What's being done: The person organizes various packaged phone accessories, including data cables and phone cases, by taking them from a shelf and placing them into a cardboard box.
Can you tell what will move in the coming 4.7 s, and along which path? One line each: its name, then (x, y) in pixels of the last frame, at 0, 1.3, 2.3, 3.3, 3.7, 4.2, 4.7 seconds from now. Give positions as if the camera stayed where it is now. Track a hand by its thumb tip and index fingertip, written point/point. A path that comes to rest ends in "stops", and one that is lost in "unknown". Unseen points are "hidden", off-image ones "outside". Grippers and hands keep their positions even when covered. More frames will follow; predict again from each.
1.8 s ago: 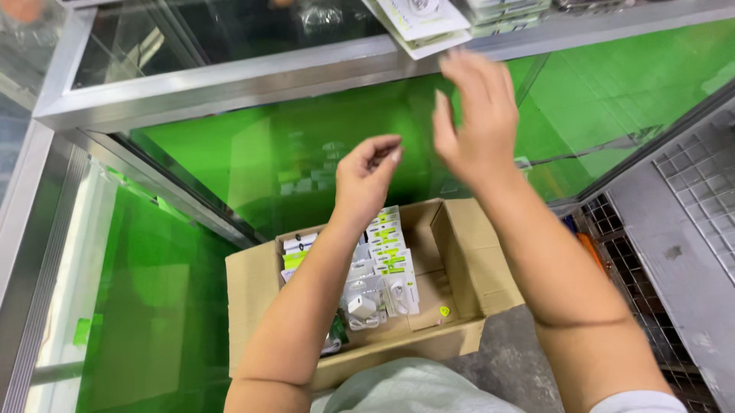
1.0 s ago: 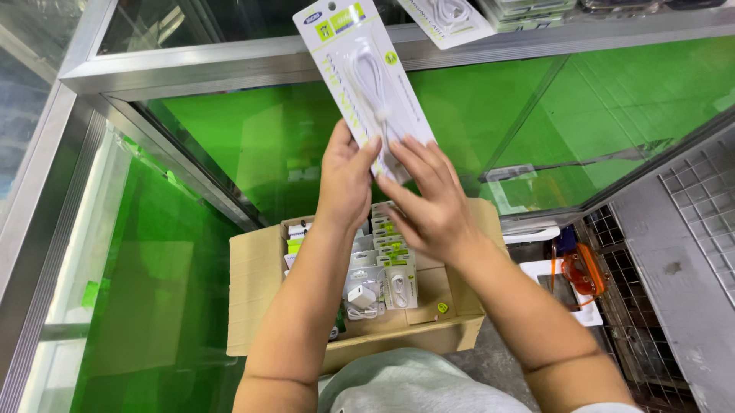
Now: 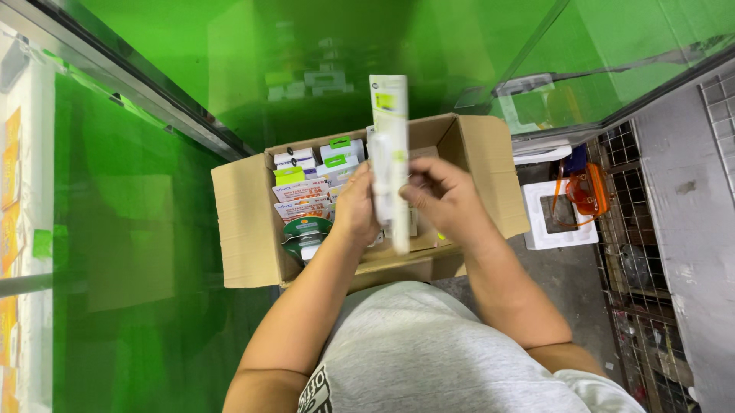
white micro USB cable pack: (390, 161) (400, 221) (397, 235) (397, 235) (397, 235) (397, 235) hidden
white Type-C cable pack: hidden hidden outside (392, 14) (363, 52) (324, 108) (403, 203)
left hand: (374, 170)/(389, 159) (381, 210)/(384, 194) outside (380, 100)/(382, 66) (354, 117)/(357, 87) (336, 130)/(365, 126) (382, 189)/(381, 172)
right hand: (401, 191)/(400, 168) (408, 204)/(413, 195) outside (442, 119)/(444, 95) (413, 144)/(416, 126) (351, 201)/(364, 169) (419, 184)/(415, 170)

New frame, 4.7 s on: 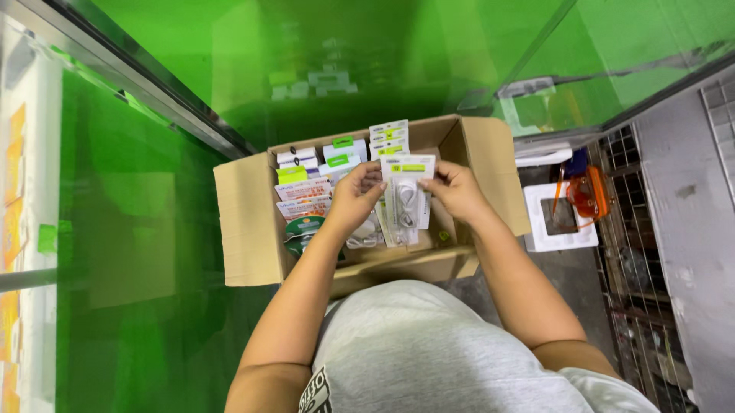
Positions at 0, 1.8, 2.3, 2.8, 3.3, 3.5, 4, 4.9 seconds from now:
white Type-C cable pack: (407, 201) (399, 226) stops
gorilla-print screen protector pack: hidden hidden outside outside outside outside (364, 42) (405, 76)
left hand: (385, 186)/(384, 169) (400, 110)/(401, 98) (481, 5)/outside outside outside outside (378, 72)/(425, 48) (371, 112)/(378, 81)
right hand: (422, 181)/(419, 167) (478, 107)/(485, 101) outside outside outside (433, 15)/outside (388, 146)/(402, 93) (443, 118)/(424, 106)

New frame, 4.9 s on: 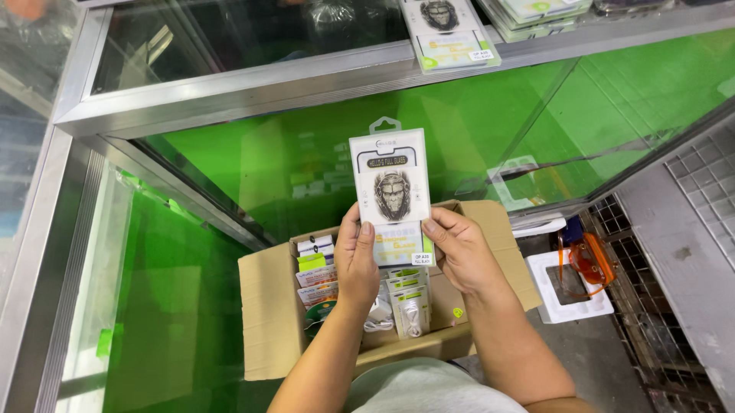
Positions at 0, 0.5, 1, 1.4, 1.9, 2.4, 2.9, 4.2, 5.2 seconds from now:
gorilla-print screen protector pack: (393, 197) (394, 202) (403, 205) (429, 228) (437, 226) (435, 226) (437, 227) (419, 217) (419, 217)
gorilla-print screen protector pack: (446, 25) (446, 25) (446, 25) (446, 25) (446, 25) (446, 25) (446, 25) (399, 28) (358, 220)
left hand: (368, 224)/(373, 199) (371, 234)/(369, 204) (385, 236)/(376, 207) (410, 232)/(399, 203) (424, 211)/(437, 207) (422, 213)/(429, 212) (424, 219)/(428, 215) (375, 103)/(381, 95) (327, 203)/(314, 187)
right hand: (428, 224)/(411, 215) (430, 227)/(416, 217) (434, 225)/(423, 209) (452, 235)/(454, 229) (445, 255)/(450, 235) (423, 257)/(427, 240) (417, 249)/(424, 240) (422, 125)/(414, 89) (407, 238)/(398, 223)

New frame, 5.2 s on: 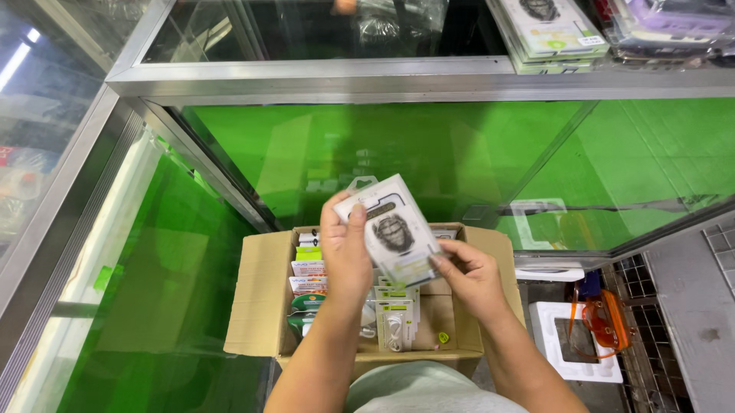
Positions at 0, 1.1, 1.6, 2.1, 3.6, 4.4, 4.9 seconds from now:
gorilla-print screen protector pack: (392, 233) (427, 238) (450, 261) (448, 262) (459, 239) stops
gorilla-print screen protector pack: (549, 21) hidden hidden hidden (553, 13) (472, 128) (404, 186)
left hand: (366, 212)/(357, 194) (406, 233)/(403, 210) (436, 252)/(436, 243) (429, 253)/(433, 250) (505, 64)/(493, 41) (445, 180)/(429, 133) (365, 195)/(414, 165)
right hand: (433, 262)/(427, 246) (456, 253)/(457, 235) (468, 250)/(470, 240) (470, 256)/(467, 251) (535, 75)/(541, 37) (487, 192)/(509, 159) (385, 268)/(397, 228)

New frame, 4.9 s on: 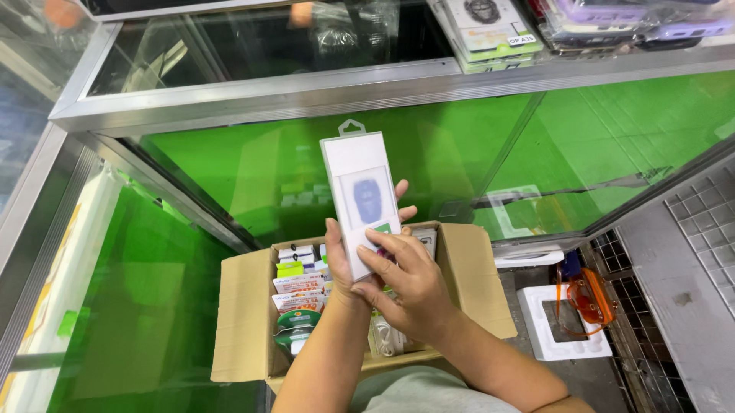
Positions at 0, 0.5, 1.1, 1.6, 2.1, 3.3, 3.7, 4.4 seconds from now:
gorilla-print screen protector pack: (364, 204) (358, 212) (376, 201) (420, 235) (421, 257) stops
gorilla-print screen protector pack: (488, 19) (488, 19) (488, 19) (488, 19) (488, 19) (488, 19) (485, 15) (399, 119)
left hand: (327, 218)/(375, 179) (314, 227)/(373, 186) (369, 227)/(345, 192) (397, 251)/(375, 211) (408, 251)/(411, 242) (432, 196)/(428, 197) (429, 82)/(441, 87) (384, 180)/(386, 158)
right hand: (356, 291)/(361, 249) (349, 301)/(351, 269) (414, 251)/(411, 236) (445, 217)/(449, 188) (435, 253)/(434, 244) (451, 196)/(456, 193) (456, 80)/(470, 43) (433, 195)/(448, 166)

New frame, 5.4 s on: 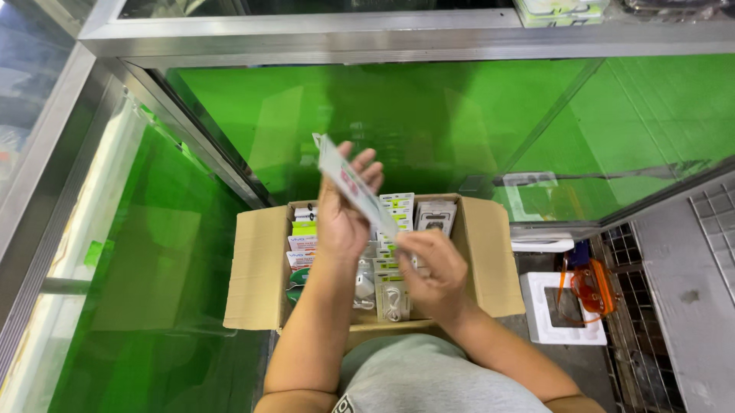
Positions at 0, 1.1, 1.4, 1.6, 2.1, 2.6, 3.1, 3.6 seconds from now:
gorilla-print screen protector pack: (365, 201) (439, 239) (439, 240) (439, 235) (448, 234) (448, 234) (448, 234) hidden
gorilla-print screen protector pack: (560, 6) (560, 6) (560, 6) (560, 6) (560, 6) outside outside (463, 190)
left hand: (336, 169)/(345, 143) (421, 228)/(423, 230) (422, 226)/(422, 228) (423, 224)/(421, 225) (458, 183)/(454, 180) (475, 51)/(490, 56) (457, 53)/(462, 49) (433, 209)/(430, 180)
right hand: (399, 252)/(400, 239) (457, 232)/(456, 225) (456, 230)/(455, 224) (456, 224)/(455, 220) (466, 197)/(469, 187) (515, 44)/outside (487, 85)/(485, 53) (478, 217)/(483, 185)

